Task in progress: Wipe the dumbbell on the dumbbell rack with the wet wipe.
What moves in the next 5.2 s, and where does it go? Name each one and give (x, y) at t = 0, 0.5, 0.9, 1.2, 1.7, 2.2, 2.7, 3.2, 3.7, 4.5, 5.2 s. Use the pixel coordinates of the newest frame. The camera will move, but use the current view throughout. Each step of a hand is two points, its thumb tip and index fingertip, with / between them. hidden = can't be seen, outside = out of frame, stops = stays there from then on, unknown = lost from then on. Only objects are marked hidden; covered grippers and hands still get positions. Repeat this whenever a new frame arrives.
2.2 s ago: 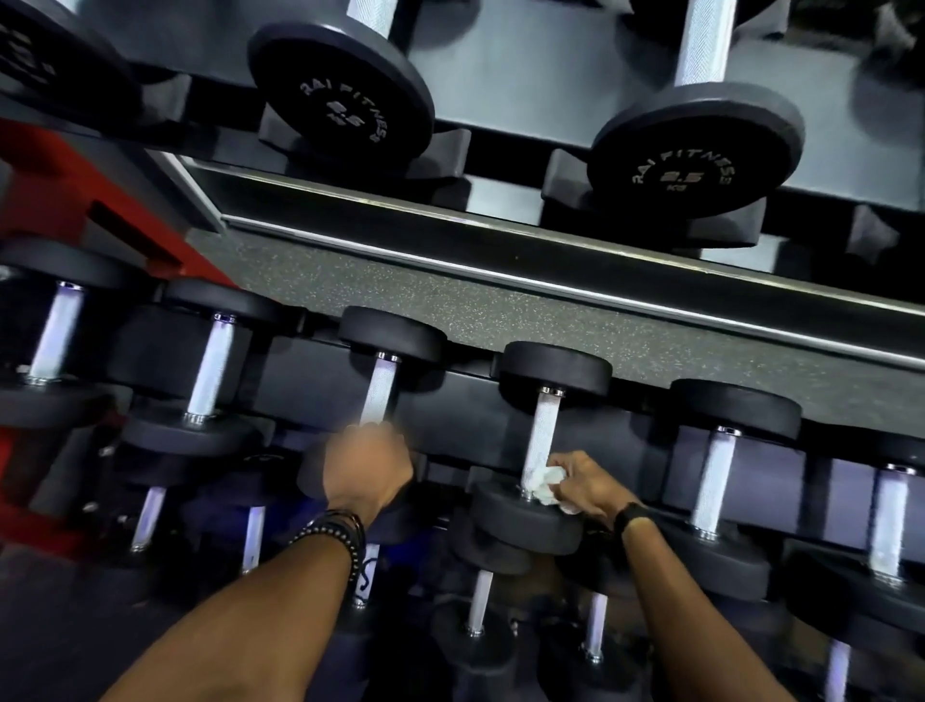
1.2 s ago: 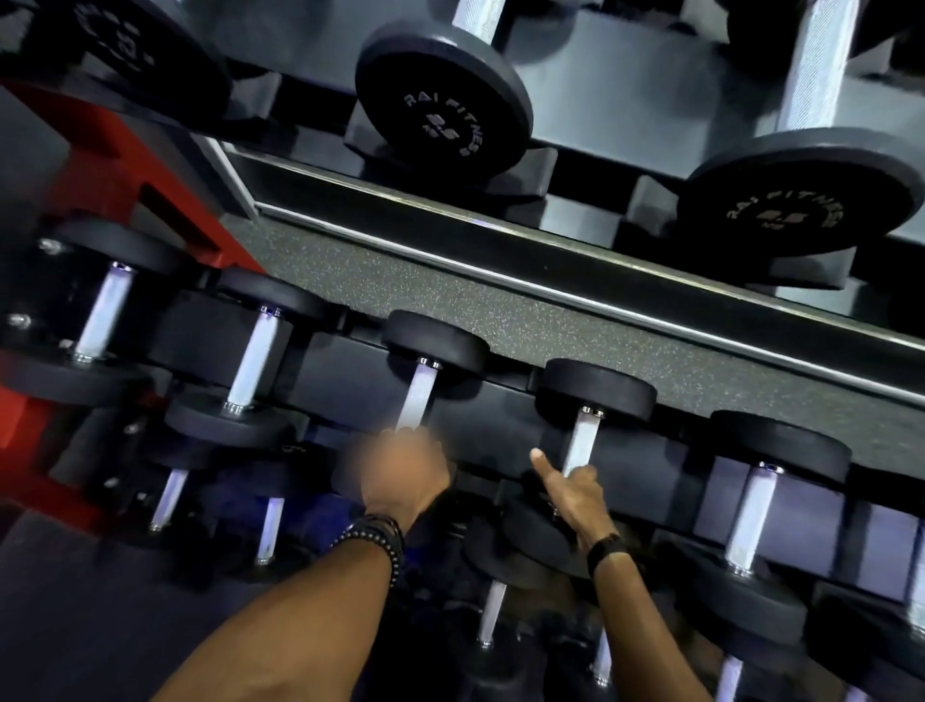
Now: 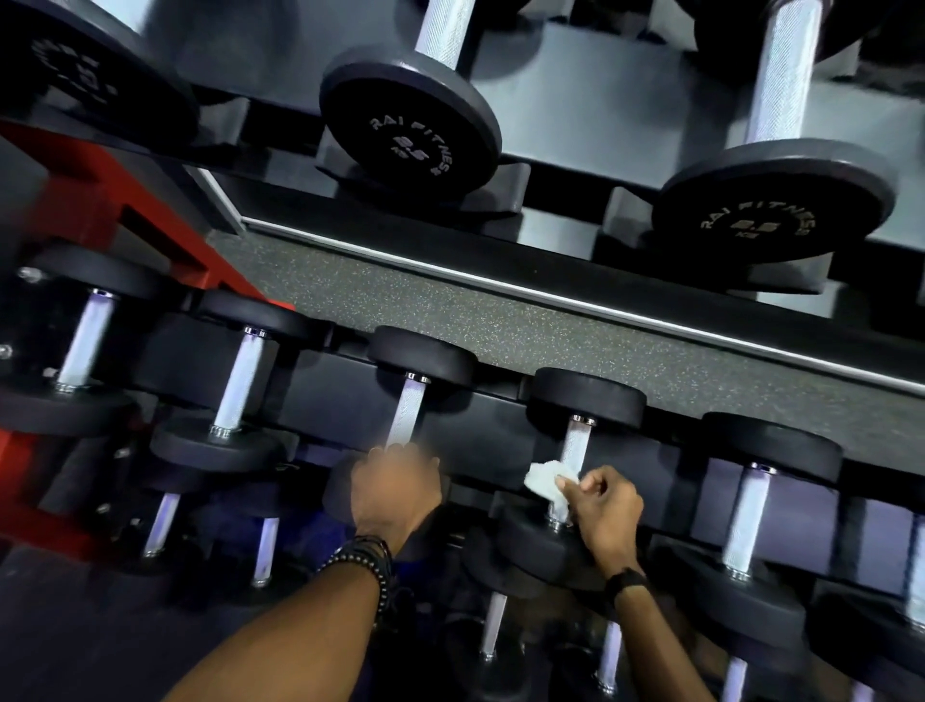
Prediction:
white wet wipe: (548, 481) (585, 493) (581, 494) (590, 449) (547, 489) (558, 458) (575, 435) (593, 436) (583, 434) (566, 424) (592, 428)
left hand: (435, 463)/(409, 470) (435, 464)/(412, 462) (435, 465)/(413, 462) (436, 463)/(412, 461) (435, 461)/(411, 461) (432, 462)/(410, 461) (432, 462)/(410, 461) (433, 465)/(411, 465) (437, 462)/(412, 467) (436, 476)/(411, 485) (434, 486)/(410, 493)
right hand: (563, 477)/(583, 487) (582, 499)/(581, 500) (577, 507)/(573, 518) (579, 465)/(565, 477) (539, 473)/(543, 478) (534, 433)/(548, 442) (570, 429)/(599, 436) (585, 446)/(582, 440) (574, 461)/(592, 445) (559, 424)/(580, 448) (574, 436)/(572, 432)

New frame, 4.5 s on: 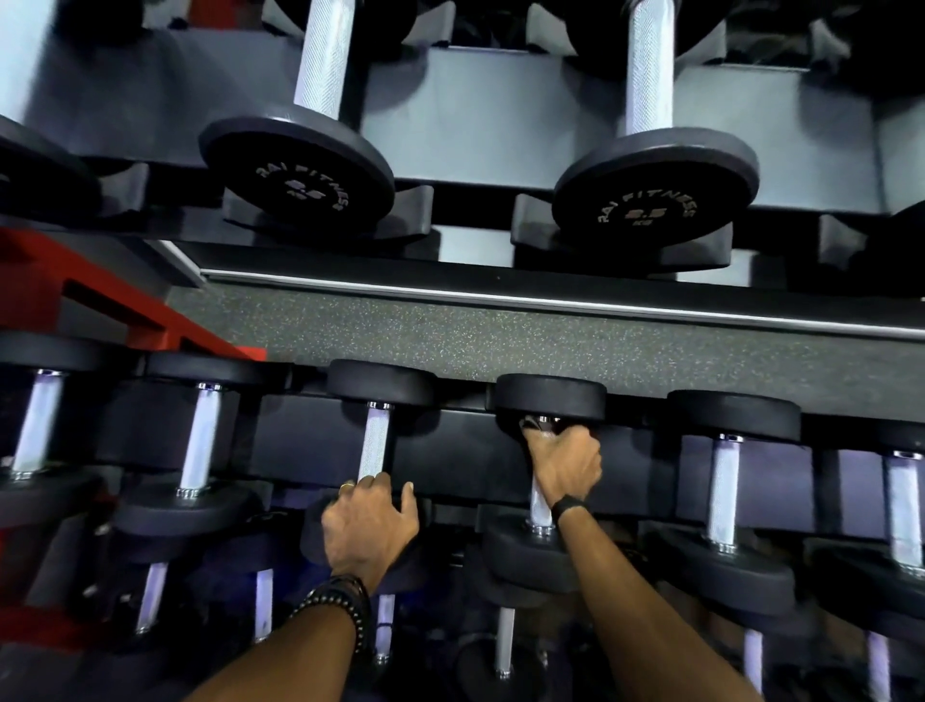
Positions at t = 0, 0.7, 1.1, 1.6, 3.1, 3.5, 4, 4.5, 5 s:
white wet wipe: (535, 426) (560, 425) (556, 483) (660, 549) (694, 526) (692, 527) (696, 529) (696, 531) (731, 531)
left hand: (411, 500)/(387, 514) (412, 511)/(387, 522) (415, 495)/(388, 507) (474, 548)/(459, 540) (569, 497)/(555, 519) stops
right hand: (527, 426)/(552, 447) (544, 436)/(541, 432) (533, 479)/(545, 495) (659, 547)/(655, 542) (697, 536)/(714, 518) (701, 540)/(701, 515) (704, 538)/(713, 521) (704, 538)/(715, 518) (730, 526)/(711, 515)

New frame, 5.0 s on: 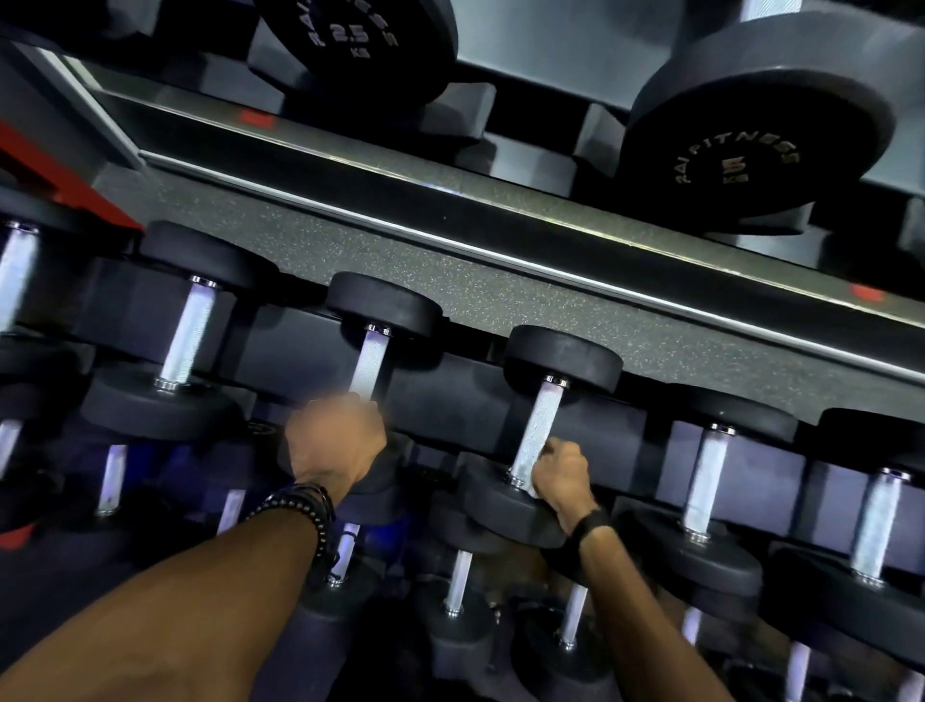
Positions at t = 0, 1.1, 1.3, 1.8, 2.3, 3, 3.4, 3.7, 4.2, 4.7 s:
white wet wipe: (541, 475) (515, 470) (514, 464) (553, 454) (531, 438) (513, 447) (522, 421) (509, 440) (543, 458) (557, 422)
right hand: (539, 469)/(530, 459) (493, 454)/(507, 441) (510, 465)/(545, 453) (557, 467)/(551, 456) (543, 441)/(525, 436) (502, 443)/(510, 449) (499, 417)/(516, 421) (511, 458)/(533, 449) (553, 470)/(538, 465) (549, 440)/(546, 420)

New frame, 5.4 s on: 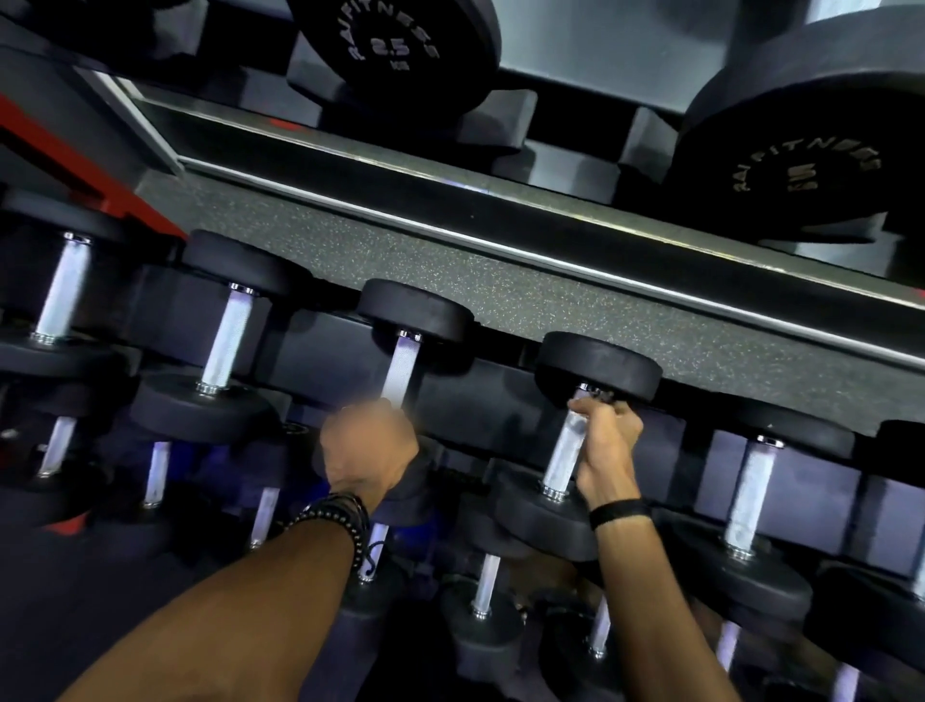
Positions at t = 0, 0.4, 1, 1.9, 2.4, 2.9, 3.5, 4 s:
white wet wipe: hidden hidden (570, 407) (789, 593) (741, 547) (717, 541) (747, 534) (719, 530)
left hand: (397, 425)/(385, 437) (398, 428)/(386, 440) (397, 423)/(387, 436) (608, 497)/(582, 479) (601, 469)/(569, 483) (594, 469)/(573, 491) stops
right hand: (566, 404)/(583, 396) (558, 395)/(571, 392) (588, 401)/(592, 408) (802, 593)/(797, 577) (736, 552)/(760, 544) (719, 549)/(726, 533) (751, 539)/(726, 522) (706, 486)/(709, 507)

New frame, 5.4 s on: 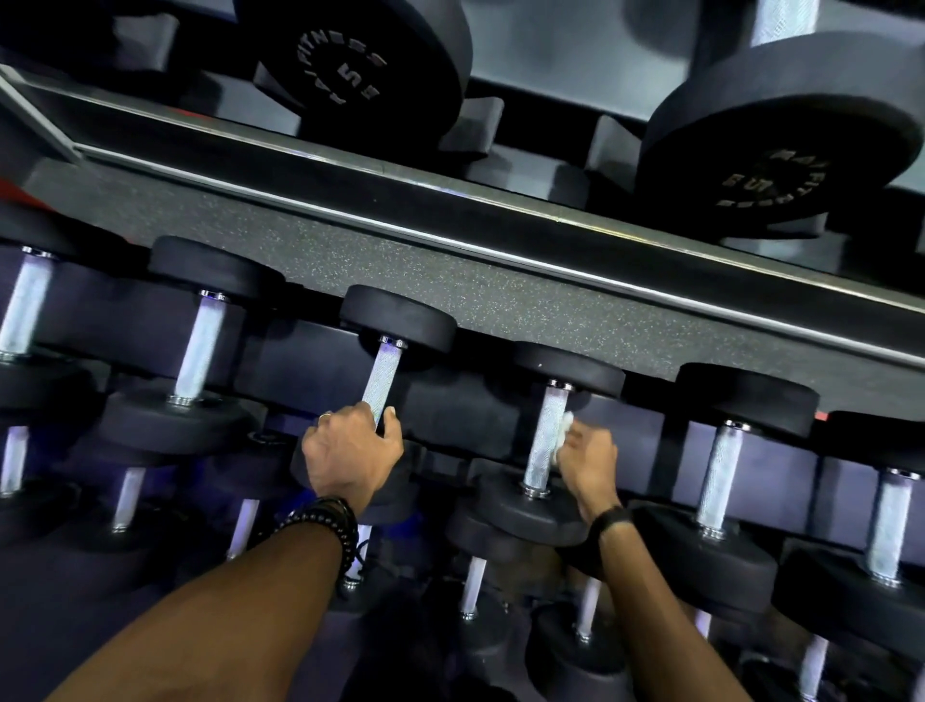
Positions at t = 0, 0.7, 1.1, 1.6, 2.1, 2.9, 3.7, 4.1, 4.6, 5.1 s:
white wet wipe: (562, 436) (535, 417) (547, 402) (571, 403) (554, 402) (548, 398) (558, 400) (561, 480) (730, 586) (795, 575)
left hand: (389, 421)/(369, 443) (388, 423)/(369, 444) (388, 423)/(367, 442) (388, 423)/(368, 442) (388, 425)/(367, 444) (388, 422)/(368, 441) (395, 426)/(371, 448) (400, 421)/(374, 439) (548, 549)/(520, 488) (591, 492)/(546, 487)
right hand: (564, 454)/(546, 444) (509, 416)/(521, 409) (538, 419)/(569, 426) (571, 403)/(574, 396) (539, 406)/(549, 393) (568, 394)/(560, 408) (542, 406)/(550, 408) (574, 479)/(565, 483) (748, 604)/(747, 582) (816, 585)/(815, 589)

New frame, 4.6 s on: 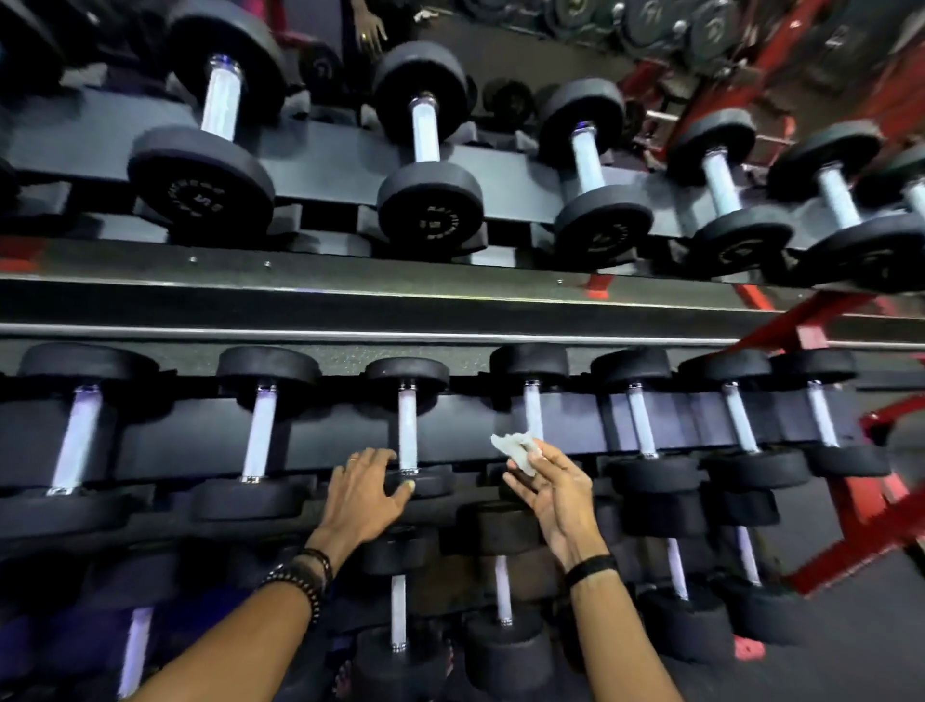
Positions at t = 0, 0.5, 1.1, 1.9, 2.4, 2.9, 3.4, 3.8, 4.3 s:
white wet wipe: (516, 450) (567, 445) (530, 459) (544, 454) (524, 452) (528, 449) (526, 452) stops
left hand: (411, 482)/(390, 461) (441, 447)/(415, 463) (441, 458)/(406, 469) (444, 457)/(409, 470) (446, 450)/(414, 467) (441, 448)/(412, 462) stops
right hand: (527, 456)/(523, 443) (580, 448)/(576, 448) (526, 458)/(540, 444) (546, 450)/(542, 443) (509, 430)/(522, 444) (515, 429)/(523, 441) (507, 432)/(523, 445) (504, 433)/(522, 441) (510, 456)/(515, 447)

